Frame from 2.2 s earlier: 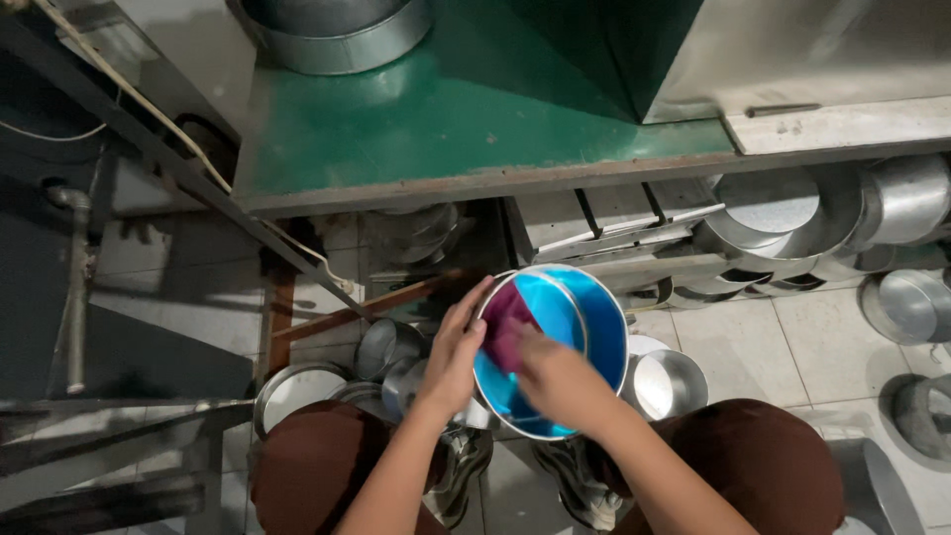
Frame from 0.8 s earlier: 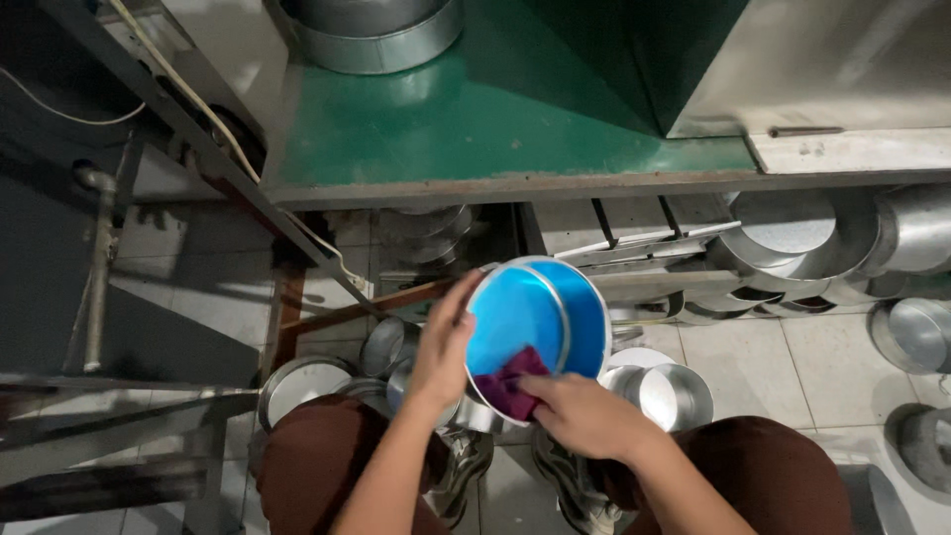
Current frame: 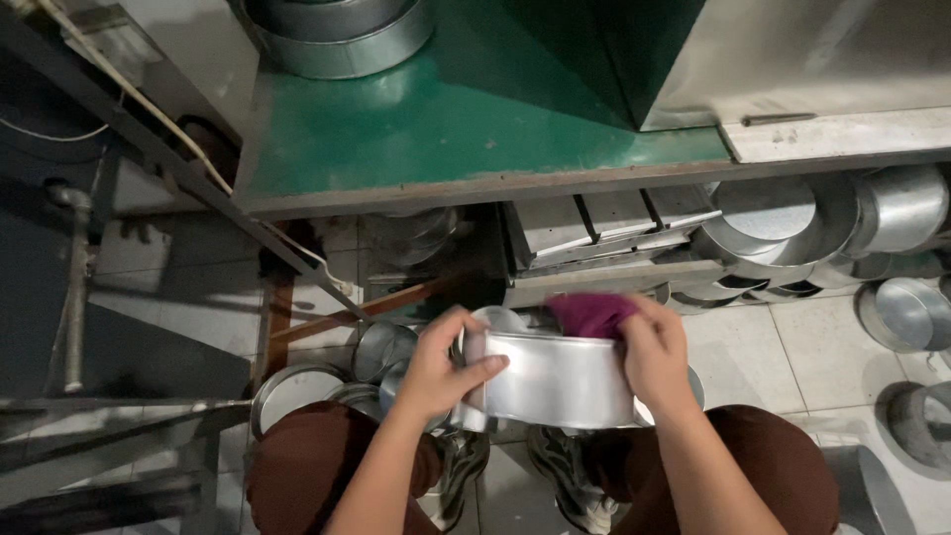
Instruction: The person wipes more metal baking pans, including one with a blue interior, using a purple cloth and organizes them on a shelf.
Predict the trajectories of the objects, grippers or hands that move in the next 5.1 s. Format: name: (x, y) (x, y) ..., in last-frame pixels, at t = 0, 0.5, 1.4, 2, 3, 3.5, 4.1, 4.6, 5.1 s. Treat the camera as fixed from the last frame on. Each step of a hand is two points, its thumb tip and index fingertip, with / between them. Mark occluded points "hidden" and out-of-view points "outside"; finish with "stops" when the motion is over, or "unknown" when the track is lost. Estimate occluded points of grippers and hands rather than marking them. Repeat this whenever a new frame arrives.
round metal pan with blue interior: (550, 377) (509, 351) (481, 354) (493, 345) (475, 329) (479, 341) (512, 367) (514, 358) (480, 350)
purple cloth: (591, 314) (591, 291) (501, 343) (535, 320) (516, 341) (562, 310) (579, 297) (561, 295) (502, 331)
left hand: (503, 361)/(482, 339) (478, 322)/(460, 348) (438, 302)/(442, 344) (437, 305)/(421, 355) (417, 315)/(410, 345) (421, 321)/(408, 350) (430, 321)/(439, 332) (486, 328)/(477, 343) (439, 304)/(428, 353)
right hand: (620, 314)/(602, 323) (628, 282)/(609, 280) (497, 394)/(489, 370) (516, 363)/(509, 351) (530, 382)/(523, 368) (547, 354)/(539, 360) (598, 305)/(577, 305) (548, 328)/(542, 319) (492, 379)/(484, 355)

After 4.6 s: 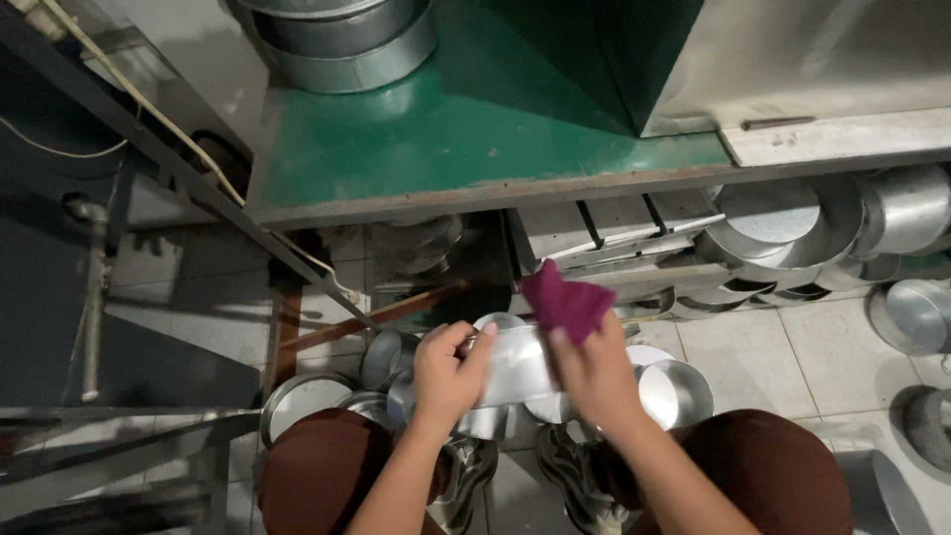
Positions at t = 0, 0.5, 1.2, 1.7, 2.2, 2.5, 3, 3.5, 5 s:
round metal pan with blue interior: (520, 364) (487, 357) (490, 347) (487, 350) (487, 342) (500, 345) (493, 350) (497, 347) (511, 331)
purple cloth: (566, 302) (508, 337) (547, 313) (528, 317) (488, 349) (564, 296) (565, 317) (574, 299) (521, 321)
left hand: (492, 335)/(484, 350) (446, 312)/(435, 360) (426, 313)/(413, 359) (433, 313)/(418, 359) (431, 313)/(423, 358) (430, 319)/(420, 356) (427, 317)/(421, 356) (422, 318)/(413, 353) (431, 310)/(471, 314)
right hand: (553, 334)/(548, 326) (499, 385)/(490, 361) (537, 360)/(529, 361) (520, 367)/(521, 349) (497, 403)/(492, 370) (576, 319)/(560, 302) (562, 356)/(546, 356) (578, 324)/(563, 334) (543, 356)/(539, 314)

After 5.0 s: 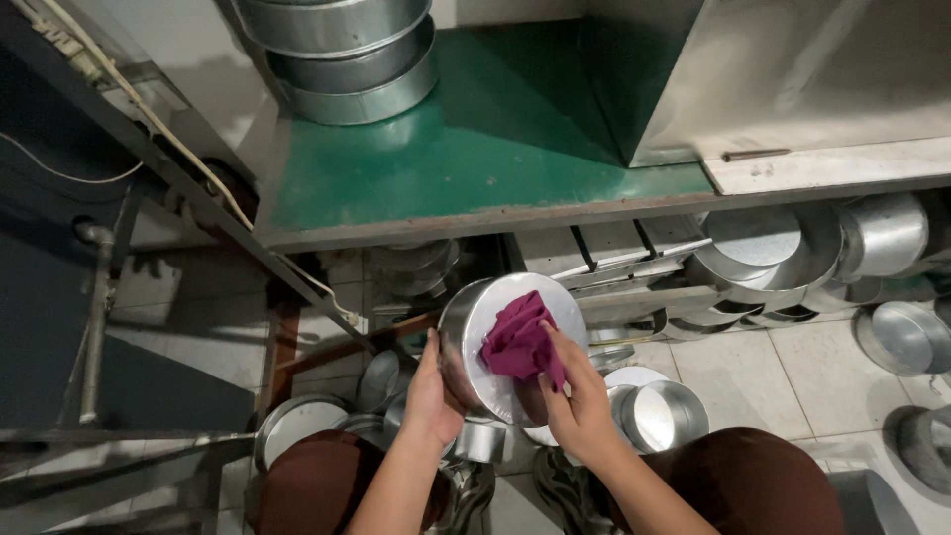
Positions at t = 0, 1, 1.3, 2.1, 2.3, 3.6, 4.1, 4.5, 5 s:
round metal pan with blue interior: (511, 349) (515, 346) (520, 349) (505, 345) (530, 365) (510, 352) (533, 353) (521, 360) (499, 348)
purple cloth: (522, 339) (531, 362) (513, 354) (502, 370) (531, 338) (525, 356) (493, 375) (567, 352) (534, 353)
left hand: (433, 329)/(472, 332) (440, 335)/(475, 333) (438, 333)/(475, 329) (424, 330)/(464, 332) (455, 335)/(472, 365) (427, 332)/(462, 332) (450, 336)/(474, 350) (443, 339)/(476, 350) (419, 335)/(448, 320)
right hand: (543, 372)/(538, 332) (536, 365)/(528, 328) (516, 390)/(517, 354) (511, 397)/(507, 354) (517, 381)/(544, 321) (510, 387)/(522, 333) (485, 407)/(486, 358) (590, 316)/(583, 288) (523, 383)/(541, 326)

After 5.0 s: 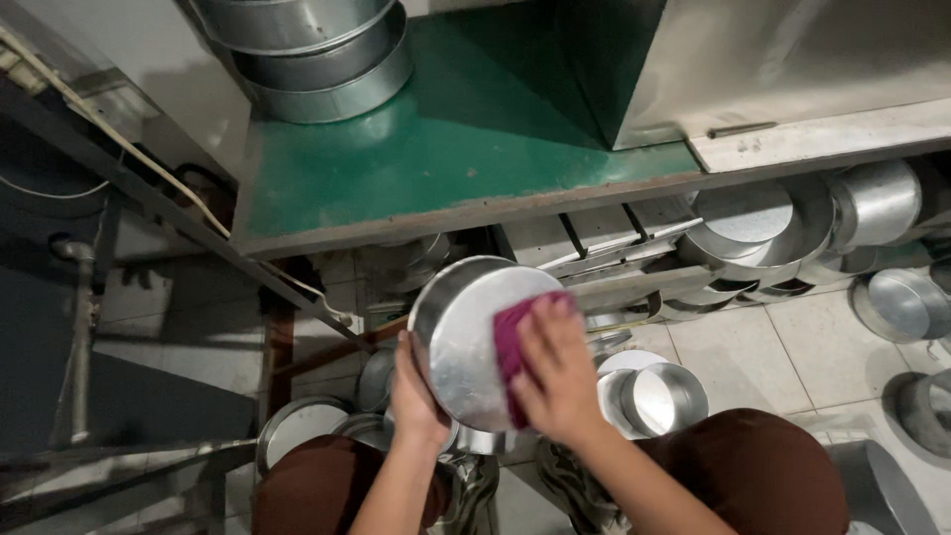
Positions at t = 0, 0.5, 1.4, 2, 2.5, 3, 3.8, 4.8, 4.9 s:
round metal pan with blue interior: (489, 343) (498, 340) (504, 337) (510, 351) (516, 357) (500, 343) (510, 360) (487, 287) (475, 251)
purple cloth: (522, 348) (504, 353) (487, 360) (503, 355) (522, 328) (561, 343) (562, 345) (593, 255) (586, 229)
left hand: (407, 335)/(436, 318) (410, 334)/(445, 319) (413, 335)/(447, 324) (427, 331)/(464, 335) (433, 329)/(463, 345) (418, 316)/(445, 320) (441, 346)/(435, 395) (403, 378)/(342, 270) (396, 350)/(312, 238)
right hand: (512, 378)/(527, 320) (517, 360)/(512, 325) (496, 386)/(493, 343) (500, 375)/(495, 332) (512, 355)/(516, 307) (571, 315)/(577, 282) (583, 310)/(562, 318) (609, 261)/(611, 247) (592, 258)/(604, 220)

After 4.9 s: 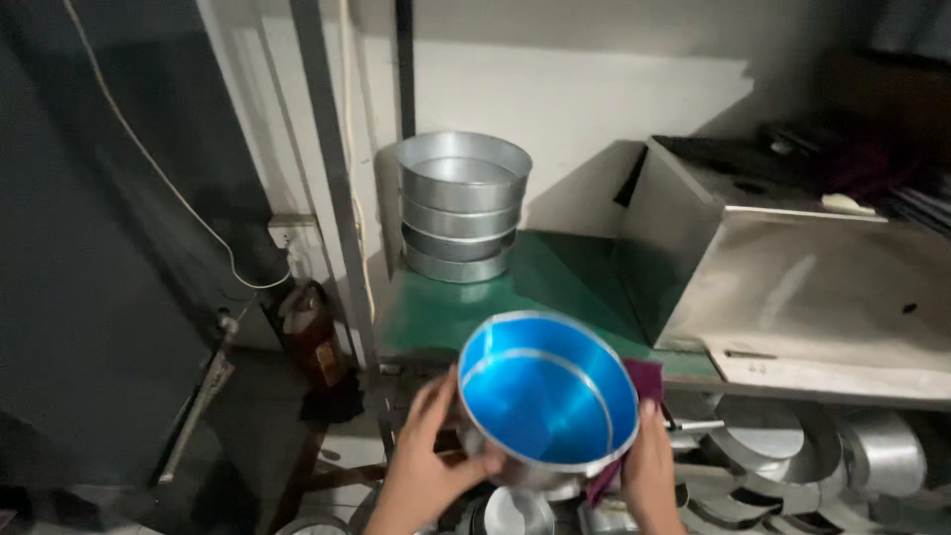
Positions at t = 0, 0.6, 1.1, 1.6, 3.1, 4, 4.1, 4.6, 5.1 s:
round metal pan with blue interior: (545, 401) (499, 112) (472, 120) (465, 150) (463, 171) hidden hidden hidden hidden
purple cloth: (636, 404) (560, 166) (522, 162) (565, 168) outside (620, 445) (581, 449) (604, 494) (675, 514)
left hand: (502, 454)/(452, 361) (496, 161)/(423, 97) (475, 157)/(445, 141) (471, 166)/(442, 157) outside outside outside outside outside
right hand: (640, 428)/(650, 401) (562, 103)/(567, 106) (522, 111)/(533, 115) (579, 131)/(589, 136) outside (645, 432)/(633, 432) (602, 434)/(591, 426) (607, 490)/(615, 490) outside/(681, 504)

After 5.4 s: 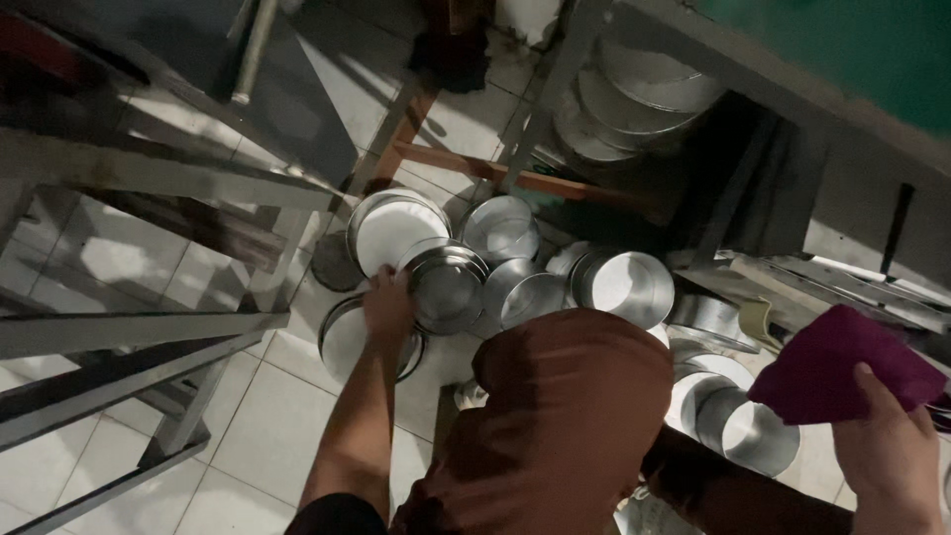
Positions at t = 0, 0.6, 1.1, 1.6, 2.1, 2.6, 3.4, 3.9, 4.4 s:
purple cloth: (842, 367) (838, 370) (834, 366) (846, 364) (847, 373) (842, 365) (831, 360) (875, 354) (827, 362)
small round silver pan: (630, 290) (630, 290) (630, 290) (630, 290) (630, 290) (630, 290) (632, 288) (622, 224) (766, 351)
dark round metal pan: (444, 288) (451, 286) (456, 294) (478, 295) (471, 296) (488, 293) (488, 293) hidden hidden
left hand: (405, 291)/(404, 283) (430, 308)/(420, 267) (432, 306)/(426, 296) (492, 312)/(483, 308) (461, 329)/(460, 319) (480, 284)/(472, 274) (579, 315)/(595, 304) (601, 252)/(600, 239) (741, 337)/(728, 329)
right hand: (845, 402)/(857, 362) (854, 367)/(837, 370) (854, 364)/(854, 364) (854, 365)/(855, 387) (854, 379)/(846, 389) (846, 376)/(852, 377) (826, 378)/(807, 382) (867, 380)/(843, 383) (831, 401)/(818, 364)

